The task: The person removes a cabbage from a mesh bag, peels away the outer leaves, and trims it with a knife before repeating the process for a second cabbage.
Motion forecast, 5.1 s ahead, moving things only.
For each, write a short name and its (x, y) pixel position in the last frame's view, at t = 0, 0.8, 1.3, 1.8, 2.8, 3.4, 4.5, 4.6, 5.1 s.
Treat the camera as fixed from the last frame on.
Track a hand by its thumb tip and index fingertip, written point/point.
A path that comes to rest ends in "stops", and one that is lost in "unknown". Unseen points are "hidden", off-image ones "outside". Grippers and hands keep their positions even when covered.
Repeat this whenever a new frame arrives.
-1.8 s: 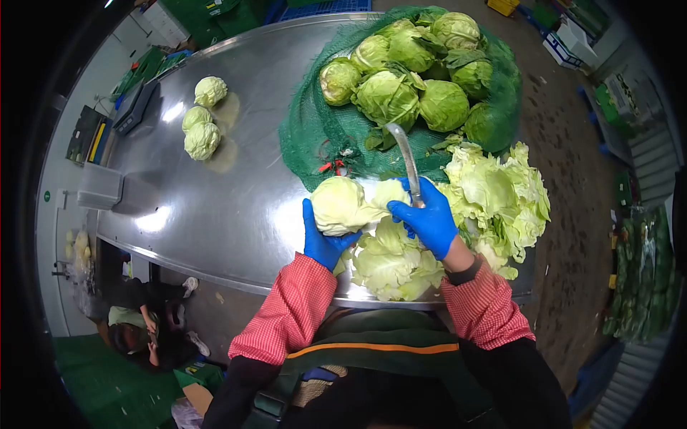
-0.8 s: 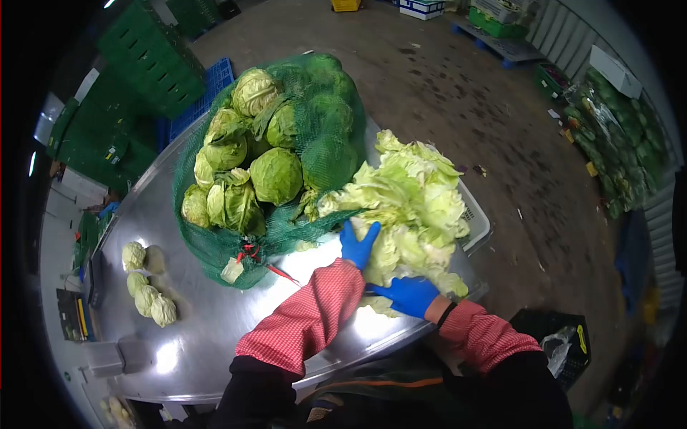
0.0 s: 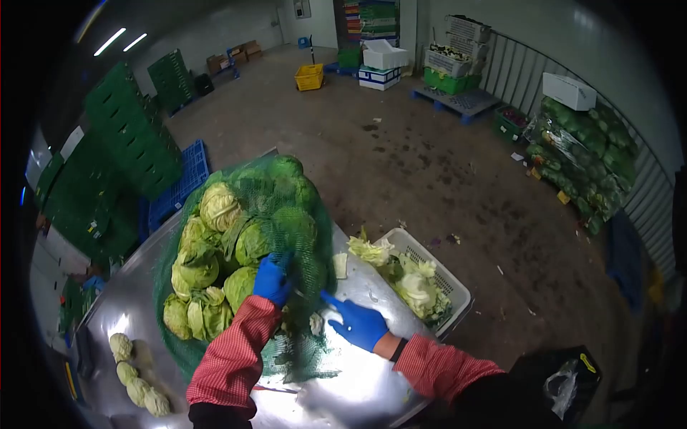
large green cabbage: (305, 275) (288, 334) (303, 392) (301, 382) (294, 403) (294, 406) (299, 403) (297, 404) (292, 417)
curved metal knife: hidden (294, 304) (325, 377) (317, 377) (306, 395) (322, 384) (307, 381) (305, 381) (306, 374)
green mesh bag of cabbages: (247, 263) (251, 280) stops
left hand: (293, 274)/(292, 252) (274, 355)/(263, 347) (298, 410)/(262, 386) (293, 391)/(267, 382) (281, 414)/(251, 394) (281, 418)/(253, 405) (301, 426)/(261, 409) (300, 427)/(260, 410) outside/(255, 418)
right hand: (332, 323)/(328, 294) (296, 321)/(311, 313) (321, 394)/(327, 386) (335, 400)/(333, 386) (317, 410)/(312, 394) (322, 405)/(328, 391) (324, 401)/(329, 397) (319, 402)/(330, 392) (315, 389)/(324, 371)

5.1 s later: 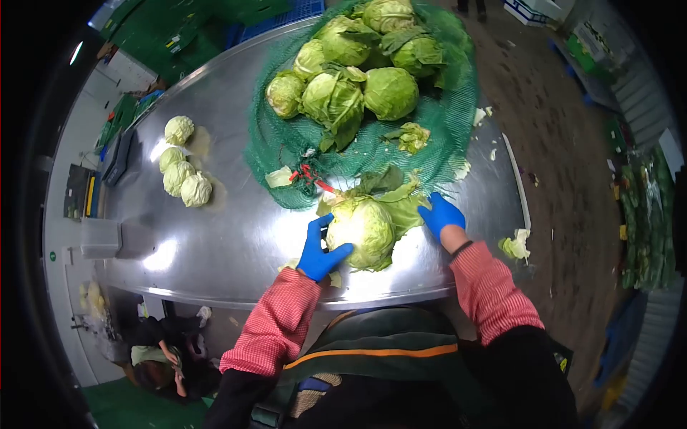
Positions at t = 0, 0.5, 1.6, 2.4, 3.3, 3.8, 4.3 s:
large green cabbage: (361, 233) (372, 250) (406, 219) (410, 232) (389, 217) stops
curved metal knife: (420, 183) (420, 179) (420, 219) hidden hidden (400, 196) hidden
left hand: (352, 247)/(330, 214) (370, 278)/(348, 224) (427, 240)/(391, 188) (419, 266)/(400, 207) (380, 240)/(355, 197) (395, 210)/(354, 182) (392, 227)/(361, 184)
right hand: (414, 205)/(427, 193) (412, 192)/(420, 180) (438, 247)/(441, 245) (429, 213)/(435, 206) (409, 202)/(417, 202) (423, 217)/(427, 218) (412, 194)/(427, 180)

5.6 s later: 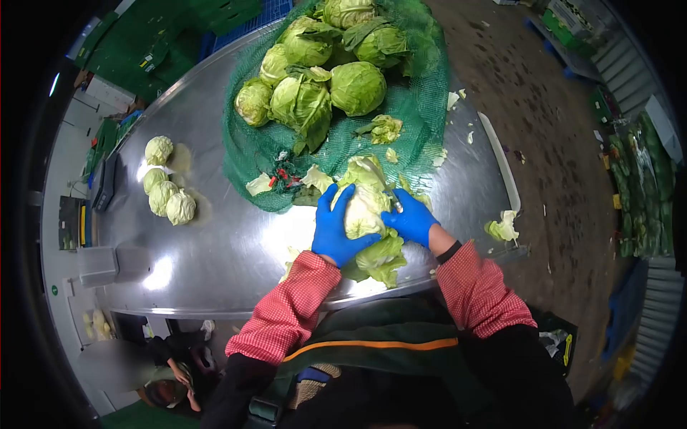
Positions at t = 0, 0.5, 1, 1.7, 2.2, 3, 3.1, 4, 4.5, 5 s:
large green cabbage: (363, 211) (343, 212) (353, 222) (356, 196) (360, 195) (352, 213) (355, 214) (340, 212) (323, 218) (324, 220)
curved metal knife: hidden (386, 181) (378, 182) (366, 184) (372, 173) (372, 178) (380, 185) (387, 184) (375, 175) (367, 171)
left hand: (377, 237)/(350, 186) (347, 239)/(320, 192) (351, 253)/(337, 193) (364, 205)/(326, 174) (365, 206)/(331, 170) (356, 240)/(325, 195) (358, 241)/(330, 194) (347, 241)/(320, 191) (328, 243)/(298, 199) (336, 239)/(301, 198)
right hand: (382, 213)/(388, 195) (383, 217)/(395, 194) (384, 211)/(395, 177) (391, 204)/(391, 196) (381, 184)/(391, 179) (365, 211)/(375, 194) (379, 219)/(384, 203) (380, 207)/(386, 199) (380, 210)/(385, 199) (352, 218)/(359, 198)

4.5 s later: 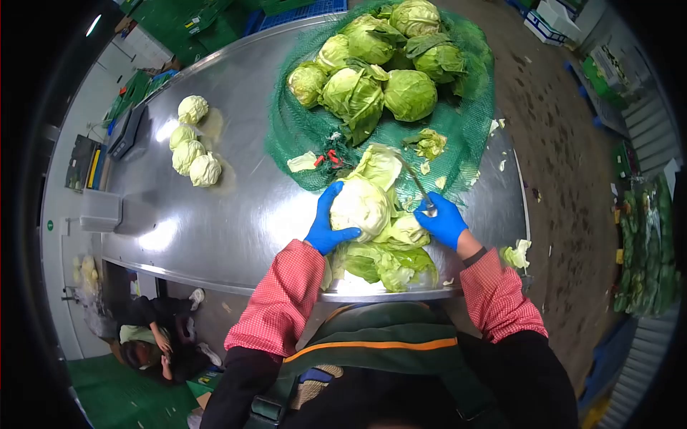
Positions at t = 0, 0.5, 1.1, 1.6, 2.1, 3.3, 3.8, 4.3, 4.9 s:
large green cabbage: (359, 209) (360, 211) (382, 220) (391, 190) (402, 191) (376, 197) (368, 185) (364, 185) (362, 193)
curved metal knife: (415, 180) (411, 174) (404, 167) (417, 180) hidden (430, 179) (415, 163) (393, 142) (400, 136)
left hand: (359, 234)/(338, 186) (367, 232)/(341, 185) (371, 248)/(385, 190) (402, 204)/(364, 169) (417, 205)/(384, 163) (376, 214)/(361, 171) (367, 190)/(350, 157) (341, 184)/(340, 162) (321, 172)/(364, 164)
right hand: (414, 214)/(420, 204) (389, 214)/(398, 197) (402, 200)/(408, 180) (419, 193)/(419, 182) (441, 167)/(444, 167) (418, 207)/(427, 198) (415, 202)/(426, 191) (394, 186)/(402, 176) (406, 185)/(404, 153)

